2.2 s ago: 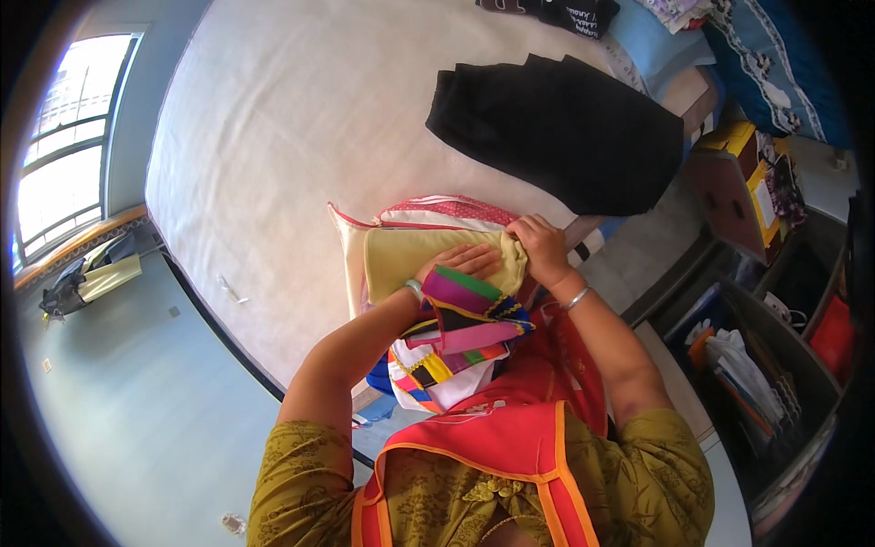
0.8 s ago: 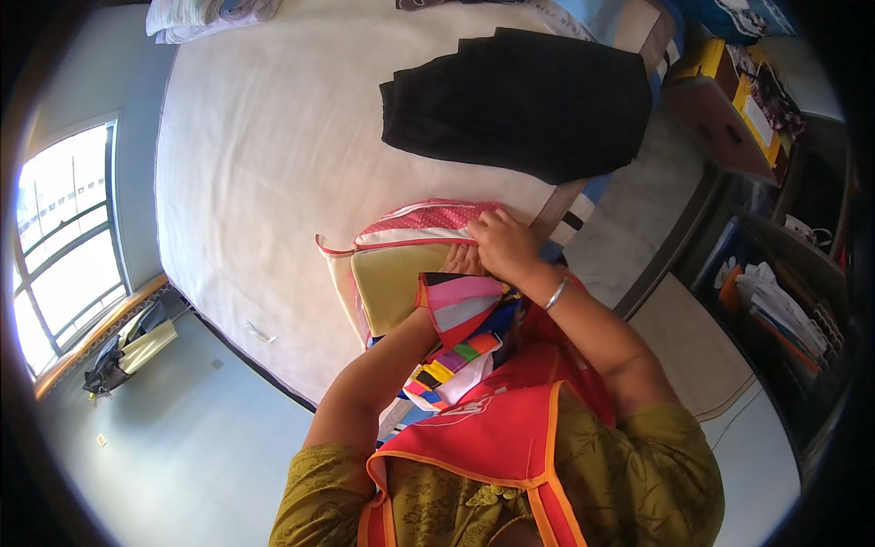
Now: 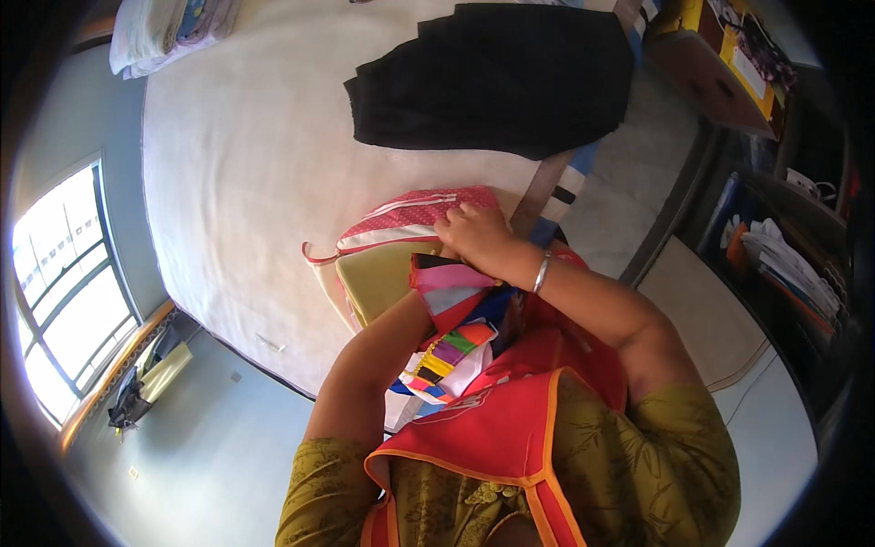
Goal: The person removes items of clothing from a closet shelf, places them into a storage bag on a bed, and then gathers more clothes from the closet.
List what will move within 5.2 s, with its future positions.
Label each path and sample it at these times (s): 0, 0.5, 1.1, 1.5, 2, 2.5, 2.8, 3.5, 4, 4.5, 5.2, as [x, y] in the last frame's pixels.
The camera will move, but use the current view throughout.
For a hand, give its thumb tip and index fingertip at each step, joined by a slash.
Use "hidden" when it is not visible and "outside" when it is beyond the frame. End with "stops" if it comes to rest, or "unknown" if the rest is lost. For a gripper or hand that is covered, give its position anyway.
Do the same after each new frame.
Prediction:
blue and white folded clothes with multicolored patchwork: [454, 335] [461, 328] [447, 320] [447, 320] [447, 320] [447, 320] [440, 316] [424, 330] [442, 326] [443, 348] [436, 312]
pink and cream zippered storage bag: [410, 246] [401, 247] [396, 268] [384, 276] [381, 279] [382, 279] [384, 283] [367, 256] [393, 255] stops
folded pale yellow garment: [383, 276] [387, 277] [378, 259] [375, 254] [384, 249] [391, 248] [399, 246] [349, 264] stops
left hand: [489, 264]/[492, 239] [491, 265]/[496, 243] [414, 270]/[401, 244] [407, 265]/[384, 243] [404, 253]/[379, 236] [390, 245]/[361, 235] [384, 240]/[368, 229] [348, 304]/[350, 288] [410, 317]/[388, 292] [417, 364]/[403, 354] [384, 277]/[375, 271]
right hand: [454, 233]/[451, 228] [458, 231]/[450, 225] [436, 220]/[434, 218] [399, 215]/[397, 215] [397, 226]/[400, 226] [399, 218]/[399, 220] [409, 221]/[404, 221] [432, 262]/[418, 232] [483, 320]/[457, 320] [490, 328]/[450, 328] [425, 238]/[411, 222]

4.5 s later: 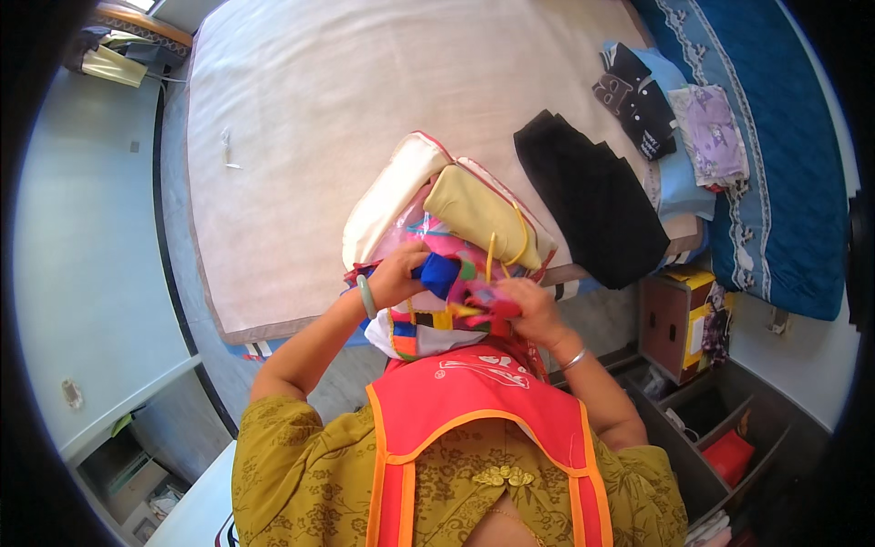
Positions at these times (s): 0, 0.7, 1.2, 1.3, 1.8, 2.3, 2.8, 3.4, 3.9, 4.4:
blue and white folded clothes with multicolored patchwork: [435, 301] [449, 273] [441, 277] [443, 276] [438, 280] [436, 281] [448, 273] [452, 263] [433, 285] [422, 297]
left hand: [432, 289]/[438, 271] [459, 214]/[447, 205] [351, 318]/[345, 318] [374, 326]/[368, 326] [412, 322]/[397, 303] [422, 324]/[397, 301] [428, 316]/[414, 302] [416, 326]/[407, 308] [425, 324]/[403, 308] [428, 324]/[407, 316]
right hand: [507, 312]/[495, 286] [515, 226]/[511, 210] [524, 224]/[521, 208] [526, 221]/[523, 206] [509, 258]/[504, 221] [524, 251]/[509, 224] [516, 234]/[508, 216] [547, 194]/[558, 173] [432, 323]/[420, 312] [409, 319]/[412, 290]

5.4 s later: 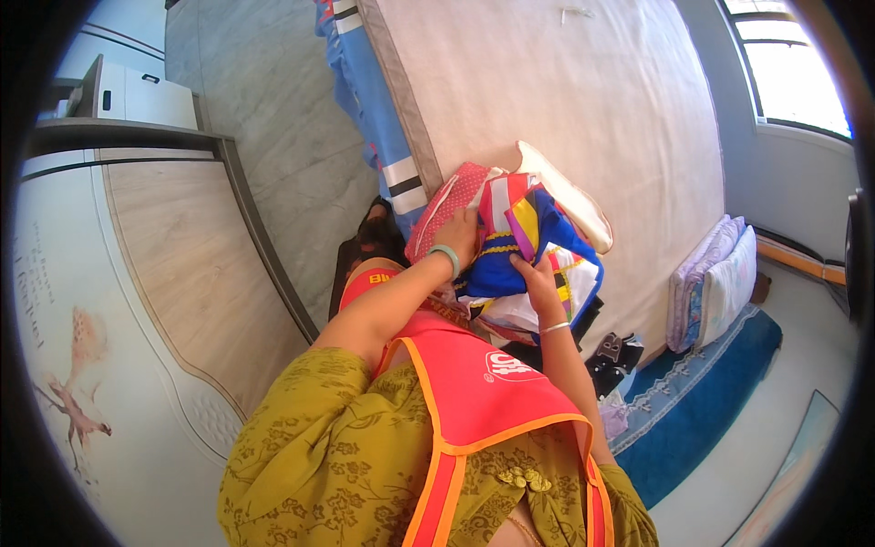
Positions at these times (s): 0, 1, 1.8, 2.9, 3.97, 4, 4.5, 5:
pink and cream zippered storage bag: [499, 219] [518, 219] [518, 226] [510, 230] [508, 240] [510, 238] [514, 236] [521, 231]
left hand: [471, 234]/[470, 219] [455, 205]/[456, 186] [466, 210]/[466, 199] [436, 238]/[437, 219] [425, 296]/[425, 292] [424, 298]/[424, 294] [433, 297]/[435, 289] [445, 295]/[435, 281]
right hand: [513, 257]/[514, 240] [477, 231]/[488, 203] [462, 226]/[462, 197] [438, 273]/[434, 263] [457, 294]/[457, 288] [457, 293]/[457, 287] [450, 297]/[447, 293] [466, 298]/[462, 291]

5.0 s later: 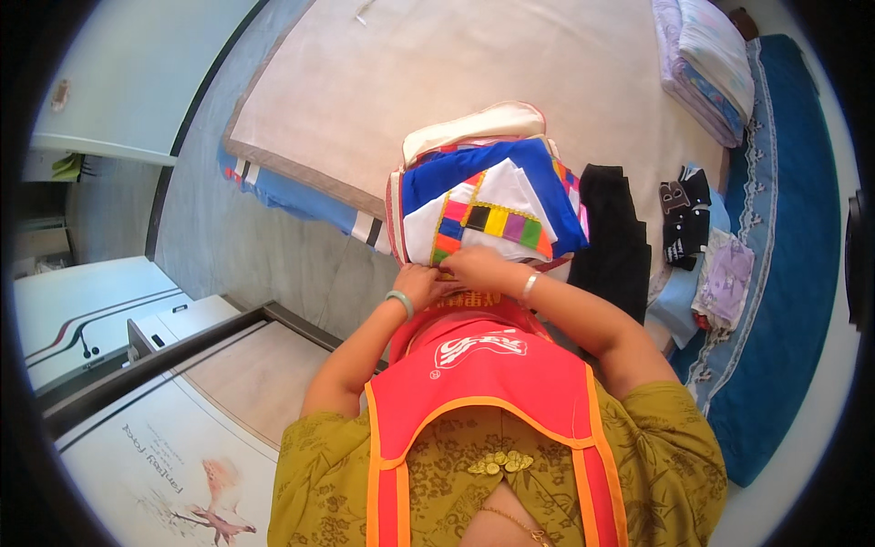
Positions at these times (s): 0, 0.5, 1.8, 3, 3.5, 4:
blue and white folded clothes with multicolored patchwork: [489, 205] [484, 209] [502, 204] stops
pink and cream zippered storage bag: [472, 185] [473, 187] [525, 196] stops
left hand: [448, 285]/[437, 281] [487, 286]/[488, 278] [536, 216]/[559, 206] [538, 202]/[550, 200] [538, 203]/[549, 202] [513, 184]/[528, 185]
right hand: [458, 274]/[453, 271] [526, 232]/[536, 219] [566, 225]/[564, 227] [571, 222]/[560, 225] [574, 208]/[570, 206] [515, 214]/[537, 198]

